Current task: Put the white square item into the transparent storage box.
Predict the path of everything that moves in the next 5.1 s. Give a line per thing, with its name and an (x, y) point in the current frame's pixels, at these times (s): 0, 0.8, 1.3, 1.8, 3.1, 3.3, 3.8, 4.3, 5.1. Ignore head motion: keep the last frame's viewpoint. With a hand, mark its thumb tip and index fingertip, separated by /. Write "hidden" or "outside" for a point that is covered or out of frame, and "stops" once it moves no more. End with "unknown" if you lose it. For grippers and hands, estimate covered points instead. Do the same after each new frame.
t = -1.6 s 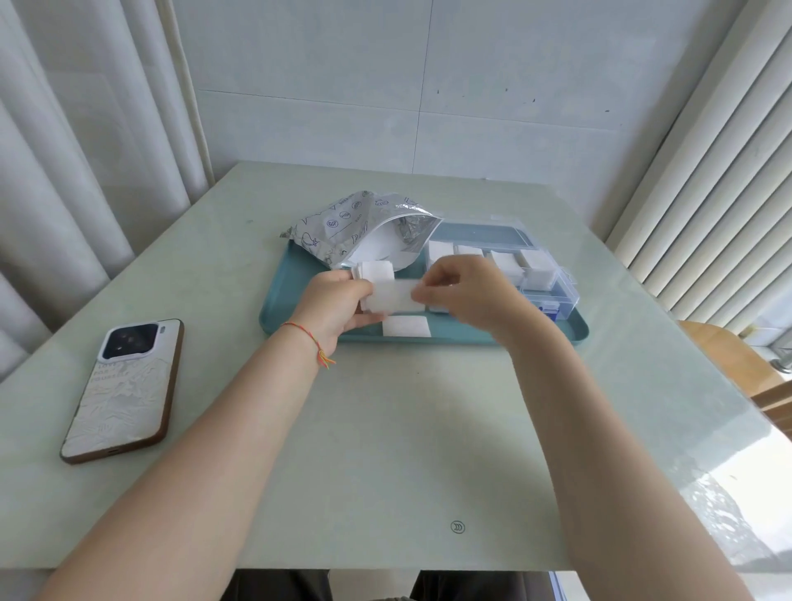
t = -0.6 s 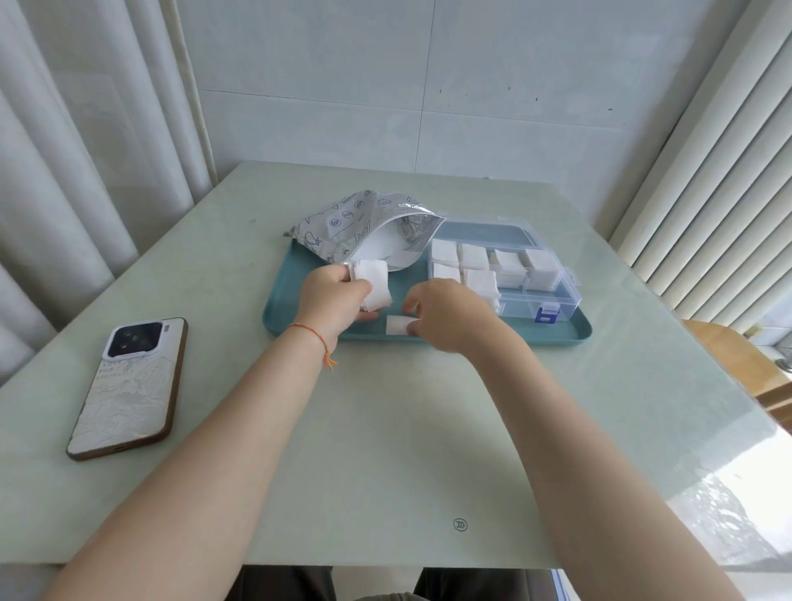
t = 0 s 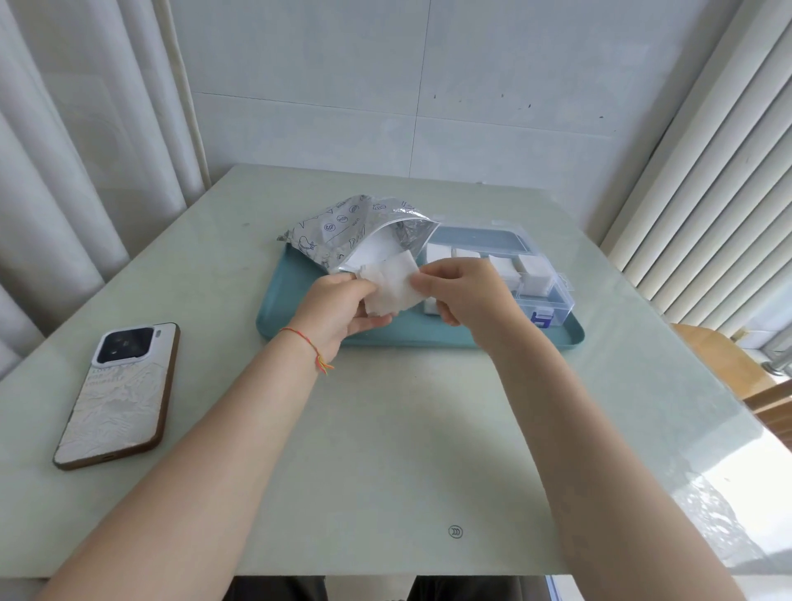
silver foil pouch: (361, 234) (361, 234) (361, 234) (361, 234) (361, 234) (378, 234) (370, 226) (370, 230) (360, 236)
thick stack of white square pads: (375, 285) (387, 305) (387, 287) (493, 225) (509, 298) stops
left hand: (372, 290)/(385, 284) (397, 291)/(410, 287) (425, 306)/(431, 295) (522, 268)/(530, 249) (467, 239)/(480, 242) (388, 236)/(375, 212) (352, 217)/(350, 220) (353, 214)/(350, 220) (448, 220)/(462, 219)
right hand: (415, 280)/(415, 284) (368, 341)/(380, 282) (373, 336)/(374, 256) (488, 250)/(478, 247) (520, 253)/(518, 260) (460, 235)/(455, 247) (379, 254)/(379, 255) (384, 247)/(388, 245) (454, 234)/(477, 232)

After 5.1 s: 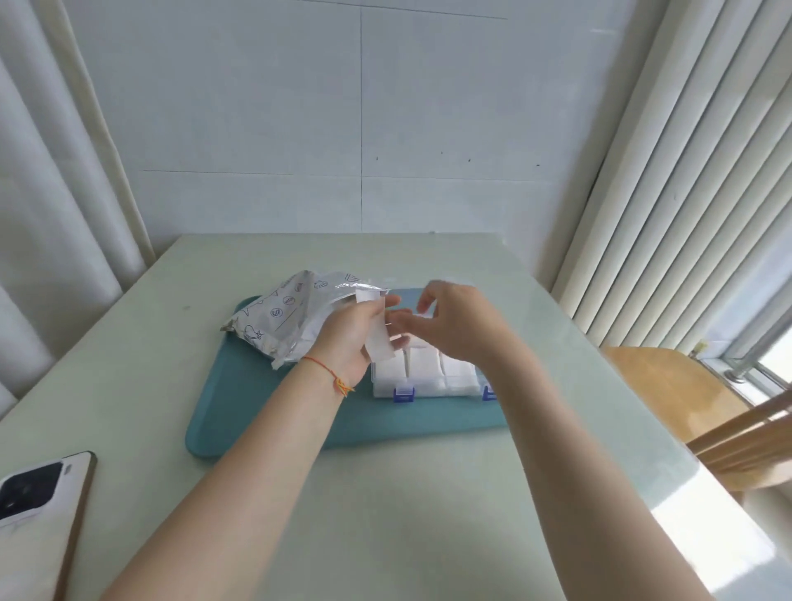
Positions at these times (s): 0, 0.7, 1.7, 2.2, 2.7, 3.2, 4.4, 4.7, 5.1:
small stack of white square pads: (376, 328) (387, 331) (391, 319) (389, 313) (457, 330) (459, 369) stops
left hand: (388, 301)/(401, 300) (413, 315)/(421, 307) (420, 317)/(426, 308) (421, 323)/(420, 311) (437, 333)/(436, 315) (435, 348)/(455, 358) (287, 315)/(289, 314) stops
right hand: (393, 319)/(418, 311) (376, 358)/(379, 290) (381, 346)/(386, 291) (408, 305)/(400, 283) (478, 322)/(476, 322) (479, 361)/(474, 368) (342, 325)/(338, 332) (320, 329)/(327, 324) (302, 322)/(323, 310)

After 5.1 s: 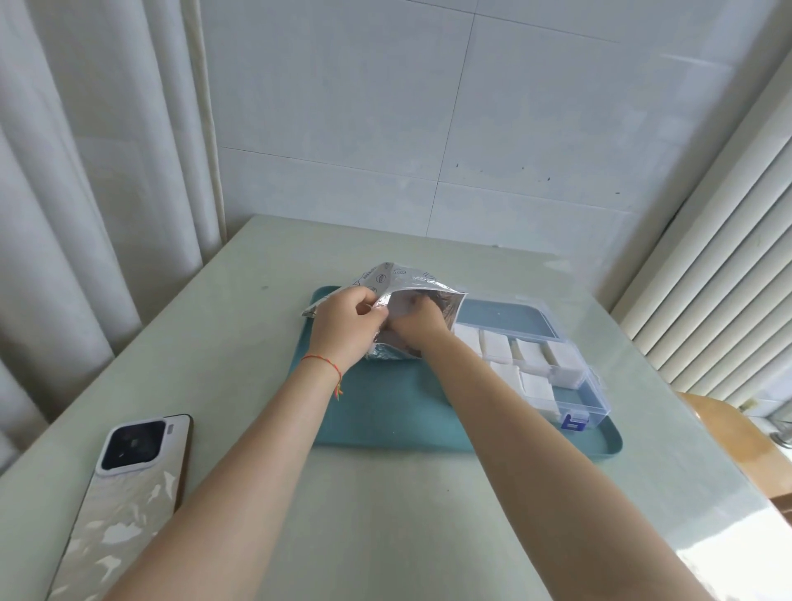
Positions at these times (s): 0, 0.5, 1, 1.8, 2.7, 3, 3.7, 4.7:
small stack of white square pads: hidden (418, 318) (479, 342) (491, 349) (475, 330) (485, 357) (467, 349) (465, 353)
left hand: (380, 309)/(382, 315) (384, 310)/(383, 312) (466, 311)/(466, 322) (490, 319)/(512, 341) (463, 327)/(487, 324) (485, 300)/(512, 347) (479, 285)/(497, 320) (499, 296)/(511, 323)
right hand: (382, 320)/(400, 310) (421, 326)/(426, 322) (487, 354)/(486, 353) (500, 327)/(489, 322) (490, 325)/(493, 321) (498, 342)/(497, 339) (460, 380)/(452, 311) (455, 381)/(453, 315)

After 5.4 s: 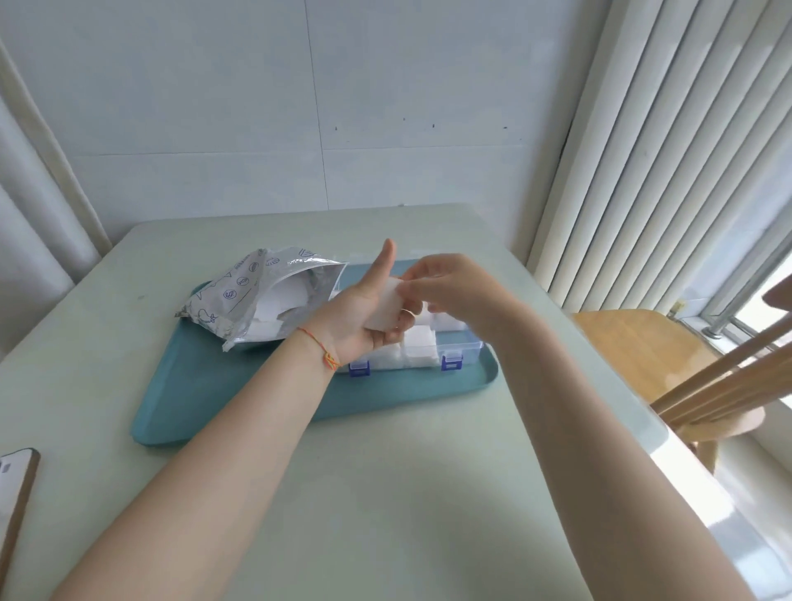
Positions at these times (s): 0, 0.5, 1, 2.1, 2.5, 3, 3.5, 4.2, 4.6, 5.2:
silver foil pouch: (262, 296) (262, 296) (262, 296) (245, 290) (250, 290) (213, 299) (226, 290) stops
small stack of white square pads: (387, 305) (418, 336) stops
bunch of white square pads: hidden hidden hidden hidden (268, 297) (322, 285) (335, 298) (339, 304) (335, 286) (317, 263)
left hand: (391, 238)/(437, 295) (391, 305)/(404, 317) (325, 270)/(323, 285) (229, 286)/(227, 289) (229, 284)/(231, 288) (266, 274)/(267, 265) (304, 253)/(363, 269) (339, 296)/(364, 292) (332, 287)/(332, 285) (306, 264)/(322, 264)
right hand: (401, 287)/(401, 290) (430, 316)/(432, 304) (404, 288)/(399, 290) (267, 310)/(279, 281) (277, 298)/(284, 282) (339, 281)/(338, 279) (350, 287)/(350, 273) (358, 277)/(356, 267) (370, 246)/(380, 256) (334, 271)/(347, 269)

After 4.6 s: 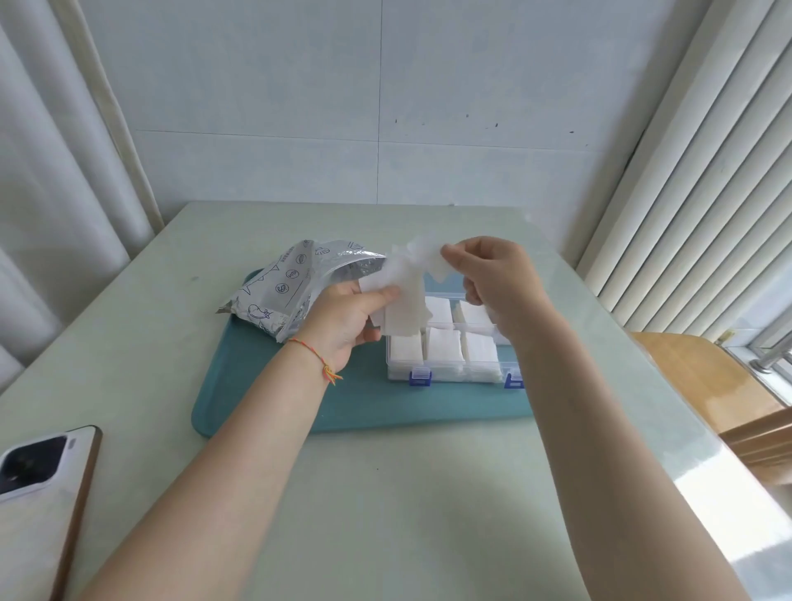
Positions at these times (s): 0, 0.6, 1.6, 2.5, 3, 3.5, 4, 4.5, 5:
bunch of white square pads: (402, 290) (386, 265) (397, 274) (402, 271) (391, 272) (395, 278) (392, 276) (381, 285) (396, 281)
left hand: (398, 291)/(399, 289) (375, 265)/(390, 266) (379, 273)/(389, 279) (383, 275)/(398, 281) (379, 277)/(387, 276) (375, 274)/(389, 283) (375, 264)/(398, 273) (378, 279)/(397, 279) (371, 272)/(386, 271)
right hand: (443, 251)/(453, 263) (403, 275)/(416, 273) (423, 270)/(425, 271) (431, 268)/(431, 265) (432, 257)/(433, 256) (431, 274)/(432, 266) (399, 287)/(402, 282) (392, 294)/(386, 293) (411, 287)/(416, 286)

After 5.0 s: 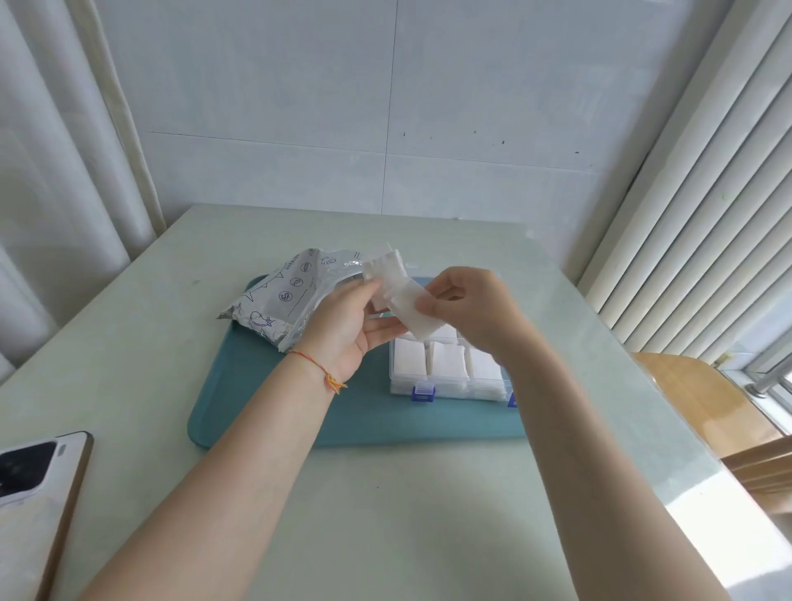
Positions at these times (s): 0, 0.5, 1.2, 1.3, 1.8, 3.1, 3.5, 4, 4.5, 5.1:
bunch of white square pads: (402, 294) (408, 281) (388, 314) (382, 314) (390, 330) (393, 311) (442, 319) (490, 318) (479, 321) (468, 342)
left hand: (377, 284)/(392, 283) (390, 291)/(409, 284) (401, 297)/(423, 291) (398, 296)/(413, 291) (419, 315)/(424, 306) (428, 322)/(422, 308) (463, 322)/(472, 316) (484, 316)/(483, 314) (512, 304)/(526, 309) (513, 314)/(508, 309)
right hand: (418, 300)/(423, 300) (420, 284)/(424, 280) (395, 298)/(400, 292) (384, 306)/(394, 272) (378, 363)/(379, 277) (372, 353)/(364, 262) (444, 300)/(447, 304) (502, 324)/(497, 324) (490, 321)/(500, 305) (450, 366)/(450, 277)

